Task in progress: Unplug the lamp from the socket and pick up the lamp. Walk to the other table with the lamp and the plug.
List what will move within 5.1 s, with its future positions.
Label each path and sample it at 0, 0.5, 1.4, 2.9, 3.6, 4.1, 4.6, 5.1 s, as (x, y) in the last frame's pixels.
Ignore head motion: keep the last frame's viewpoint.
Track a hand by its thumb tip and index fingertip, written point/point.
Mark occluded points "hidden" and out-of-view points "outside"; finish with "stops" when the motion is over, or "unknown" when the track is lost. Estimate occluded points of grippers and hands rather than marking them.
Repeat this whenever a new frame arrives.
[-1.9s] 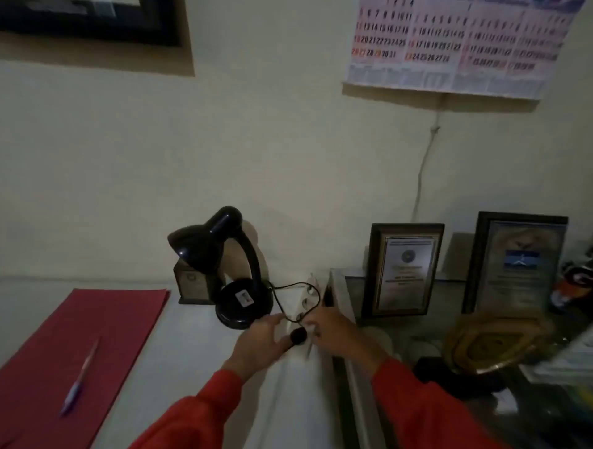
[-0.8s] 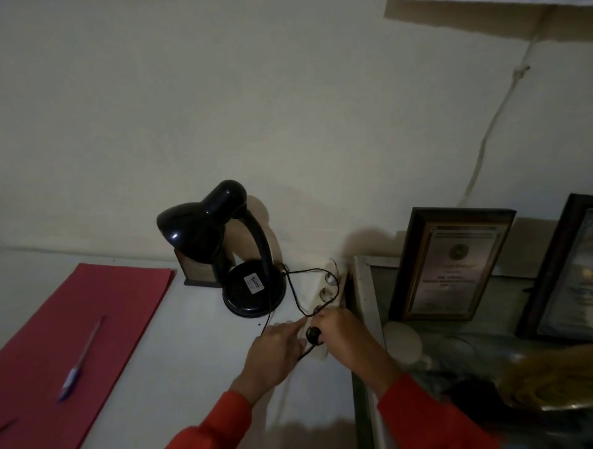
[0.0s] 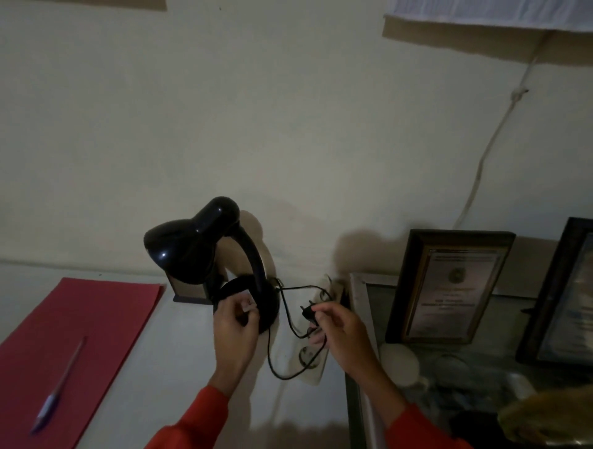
black gooseneck desk lamp: (227, 259) (227, 259) (222, 295) outside hidden hidden hidden hidden
black two-pin plug with cord: (310, 313) (313, 308) (314, 311) outside hidden hidden hidden hidden
left hand: (253, 307)/(250, 297) (259, 259)/(265, 253) (244, 301)/(252, 307) outside unknown
right hand: (319, 316)/(309, 311) (319, 319)/(318, 319) (322, 323)/(321, 321) outside unknown

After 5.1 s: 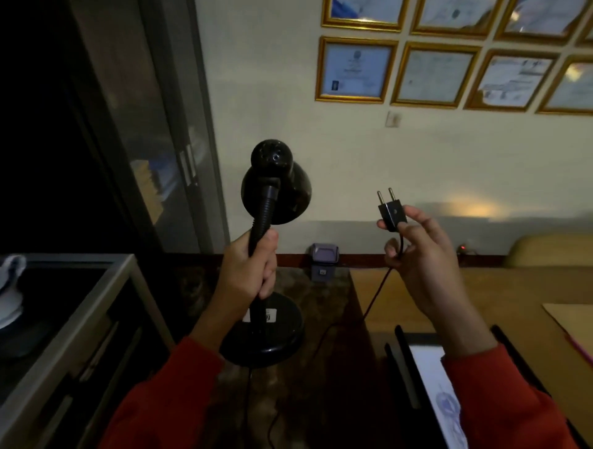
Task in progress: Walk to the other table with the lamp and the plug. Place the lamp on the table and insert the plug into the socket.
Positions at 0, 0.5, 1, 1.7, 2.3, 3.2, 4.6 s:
black gooseneck desk lamp: (261, 248) (366, 250) (576, 291) outside outside outside outside
black two-pin plug with cord: (393, 215) (535, 239) outside outside outside outside outside
left hand: (274, 228)/(274, 254) (397, 234)/(393, 257) outside outside outside outside outside
right hand: (400, 224)/(399, 207) (541, 252)/(554, 233) outside outside outside outside outside

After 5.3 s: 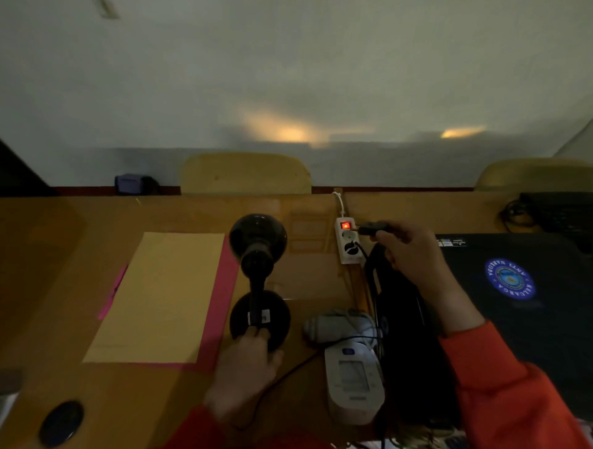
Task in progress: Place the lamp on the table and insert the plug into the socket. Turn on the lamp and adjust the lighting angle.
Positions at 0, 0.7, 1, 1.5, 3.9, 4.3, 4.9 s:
black gooseneck desk lamp: (258, 281) (253, 279) (253, 279) (253, 279) (260, 294) (272, 318) (272, 323)
black two-pin plug with cord: (372, 229) (378, 209) (360, 221) (349, 233) stops
left hand: (281, 345)/(271, 329) (326, 290)/(327, 275) (327, 288)/(326, 265) (330, 291)/(326, 267) (270, 347)/(268, 323) (295, 368)/(292, 341) (284, 374)/(275, 340)
right hand: (380, 231)/(371, 222) (378, 210)/(378, 207) (356, 225)/(358, 228) (350, 234)/(353, 232) (324, 351)/(317, 344) (347, 349)/(339, 341) (286, 363)/(282, 345)

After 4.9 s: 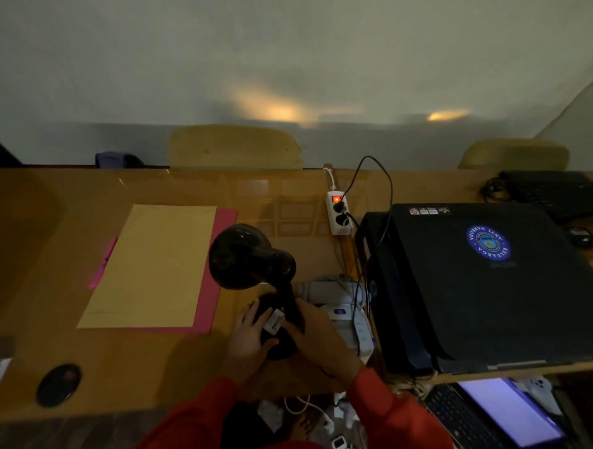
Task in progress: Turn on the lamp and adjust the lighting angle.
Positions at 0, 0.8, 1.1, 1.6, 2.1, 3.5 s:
black gooseneck desk lamp: (269, 282) (278, 303) stops
left hand: (279, 334)/(269, 303) (286, 355)/(279, 322) stops
right hand: (282, 319)/(278, 304) (293, 308)/(315, 266) (298, 309)/(307, 269) (301, 326)/(301, 310) stops

